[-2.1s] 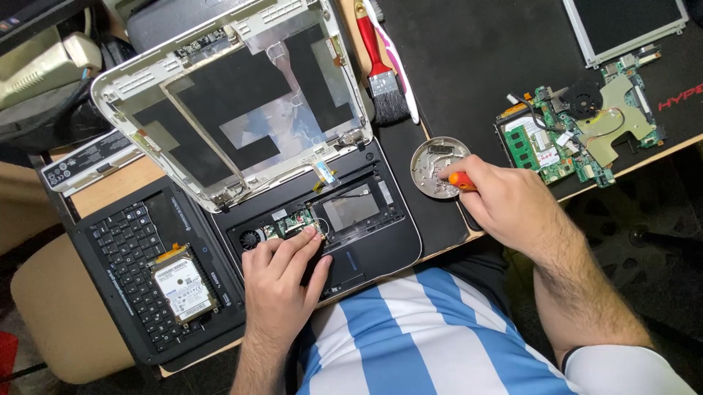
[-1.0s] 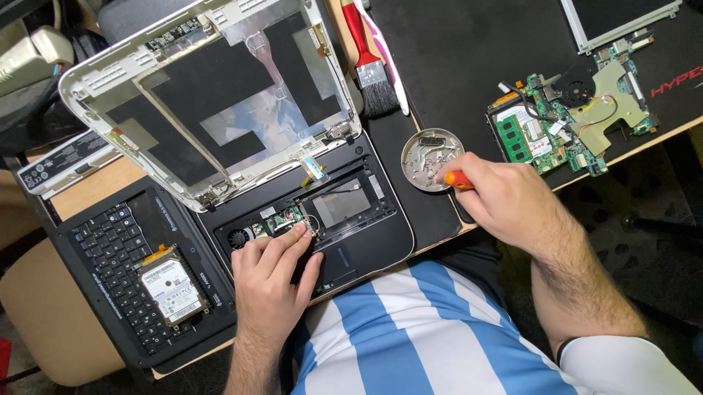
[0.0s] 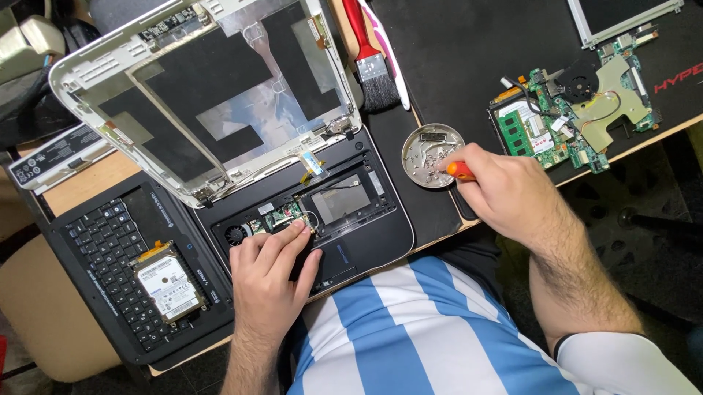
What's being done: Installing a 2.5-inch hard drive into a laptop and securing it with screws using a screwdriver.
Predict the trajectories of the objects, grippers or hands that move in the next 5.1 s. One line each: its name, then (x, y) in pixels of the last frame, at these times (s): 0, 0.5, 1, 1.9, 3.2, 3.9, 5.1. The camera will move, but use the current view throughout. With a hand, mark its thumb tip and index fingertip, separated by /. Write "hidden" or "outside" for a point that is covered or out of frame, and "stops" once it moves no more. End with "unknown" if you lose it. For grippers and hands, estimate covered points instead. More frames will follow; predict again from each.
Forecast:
orange-handled screwdriver: (456, 169) (456, 170) (460, 170) (473, 163) (463, 164) (505, 143) (501, 147)
right hand: (468, 178)/(453, 163) (468, 179)/(453, 163) (471, 180)/(452, 164) (483, 173)/(468, 156) (478, 171)/(470, 157) (485, 135)/(498, 132) (479, 138)/(496, 139)

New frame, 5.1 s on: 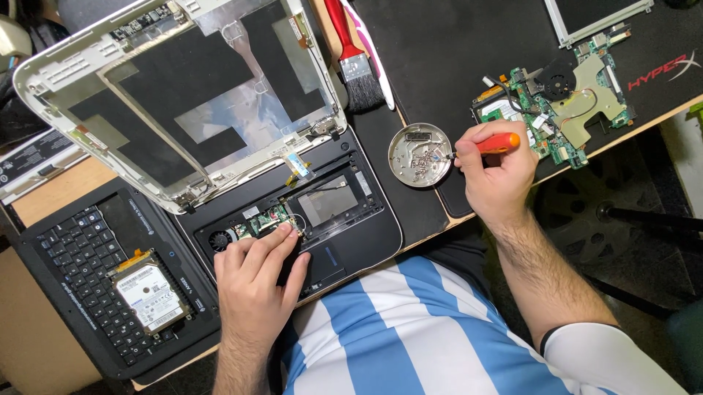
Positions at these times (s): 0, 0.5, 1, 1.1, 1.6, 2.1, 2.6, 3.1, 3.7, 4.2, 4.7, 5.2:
orange-handled screwdriver: (483, 147) (488, 148) (487, 144) (483, 148) (420, 183) (348, 196) (338, 201) (330, 209) (329, 208) stops
left hand: (305, 252)/(295, 234) (304, 252)/(294, 234) (304, 252)/(294, 234) (304, 252)/(293, 234) (302, 250)/(292, 233) (298, 253)/(288, 235) (295, 254)/(286, 253) (293, 258)/(284, 256) (294, 258)/(285, 255) (296, 257)/(286, 255) (296, 257)/(286, 255) (297, 258)/(289, 245)
right hand: (461, 138)/(478, 139) (462, 138)/(481, 139) (465, 135)/(481, 135) (464, 139)/(479, 137) (412, 187)/(420, 166) (341, 200)/(359, 168) (331, 208)/(348, 175) (328, 218)/(332, 197) (328, 217)/(328, 196) (324, 214)/(328, 196) stops

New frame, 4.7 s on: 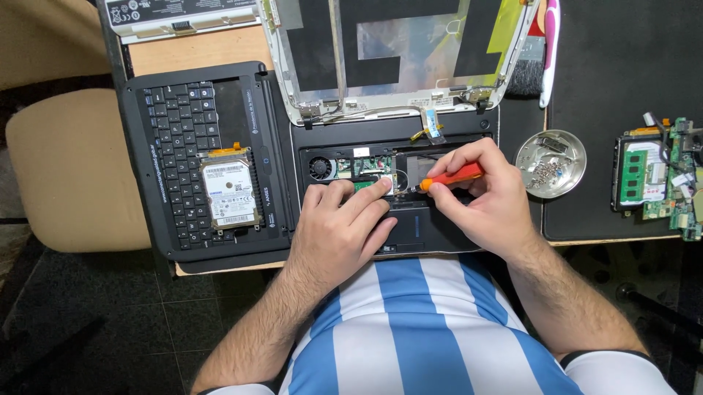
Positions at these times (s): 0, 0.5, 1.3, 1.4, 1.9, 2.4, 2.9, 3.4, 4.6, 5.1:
orange-handled screwdriver: (442, 180) (439, 180) (442, 183) (441, 182) (438, 185) (400, 195) hidden hidden hidden hidden
left hand: (392, 216)/(382, 210) (395, 218)/(389, 202) (401, 223)/(394, 198) (400, 222)/(394, 199) (397, 219)/(390, 201) (396, 217)/(390, 200) (394, 215)/(389, 196) stops
right hand: (433, 188)/(449, 169) (432, 186)/(450, 169) (434, 189)/(453, 171) (433, 190)/(452, 172) (429, 192)/(446, 175) (420, 206)/(410, 204) (420, 190)/(426, 202) (423, 195)/(424, 209) (434, 191)/(415, 202) (402, 203)/(422, 195)

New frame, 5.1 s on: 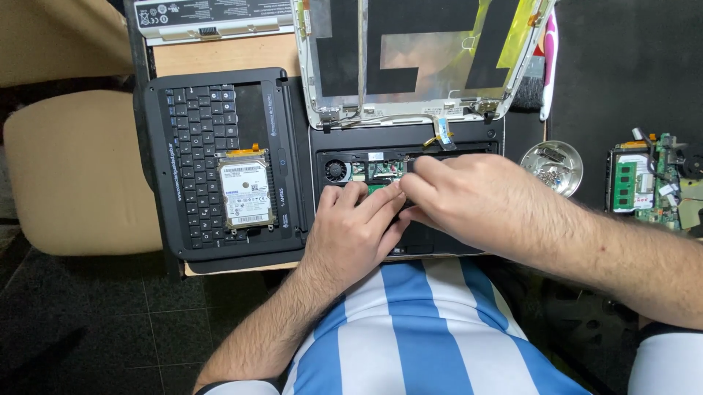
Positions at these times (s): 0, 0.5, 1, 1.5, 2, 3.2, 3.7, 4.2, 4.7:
orange-handled screwdriver: hidden hidden hidden hidden hidden hidden hidden (481, 211) (449, 214)
left hand: (406, 215)/(402, 195) (402, 216)/(396, 199) (404, 216)/(402, 192) (404, 218)/(402, 194) (404, 217)/(402, 195) (402, 217)/(401, 195) (403, 218)/(401, 195) (395, 214)/(392, 210) (401, 220)/(390, 220)
right hand: (413, 205)/(433, 196) (432, 195)/(430, 197) (448, 197)/(428, 206) (442, 192)/(439, 207) (440, 194)/(444, 203) (431, 198)/(422, 204) (449, 203)/(425, 196) (482, 223)/(473, 201) (439, 200)/(432, 196)

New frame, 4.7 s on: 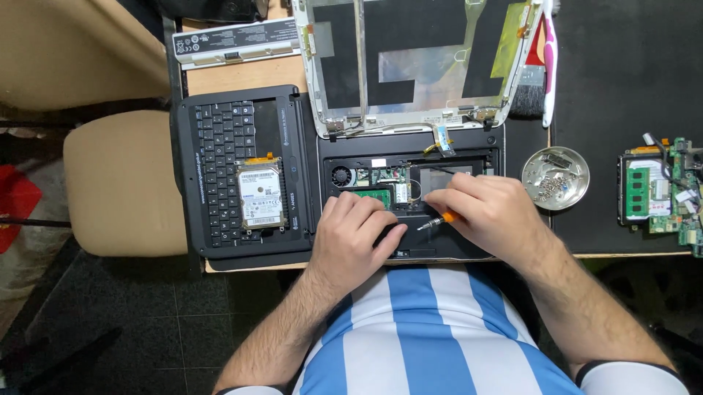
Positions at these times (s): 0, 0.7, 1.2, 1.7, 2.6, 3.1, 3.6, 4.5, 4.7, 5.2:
orange-handled screwdriver: (450, 217) (461, 194) (520, 197) (514, 173) stops
round metal screw dish: (555, 178) (555, 178) (554, 175) (563, 169) stops
left hand: (402, 223)/(392, 222) (402, 211)/(400, 206) (403, 212)/(395, 206) (404, 213)/(394, 207) (401, 214)/(396, 206) (404, 213)/(399, 204) (405, 214)/(401, 202) stops
right hand: (442, 204)/(434, 200) (458, 197)/(448, 179) (526, 200)/(524, 194) (511, 185)/(512, 178) (424, 199)/(417, 195) (423, 199)/(416, 194) (421, 199)/(416, 194) (421, 198)/(417, 194) (423, 198)/(419, 193) (422, 198)/(423, 195)

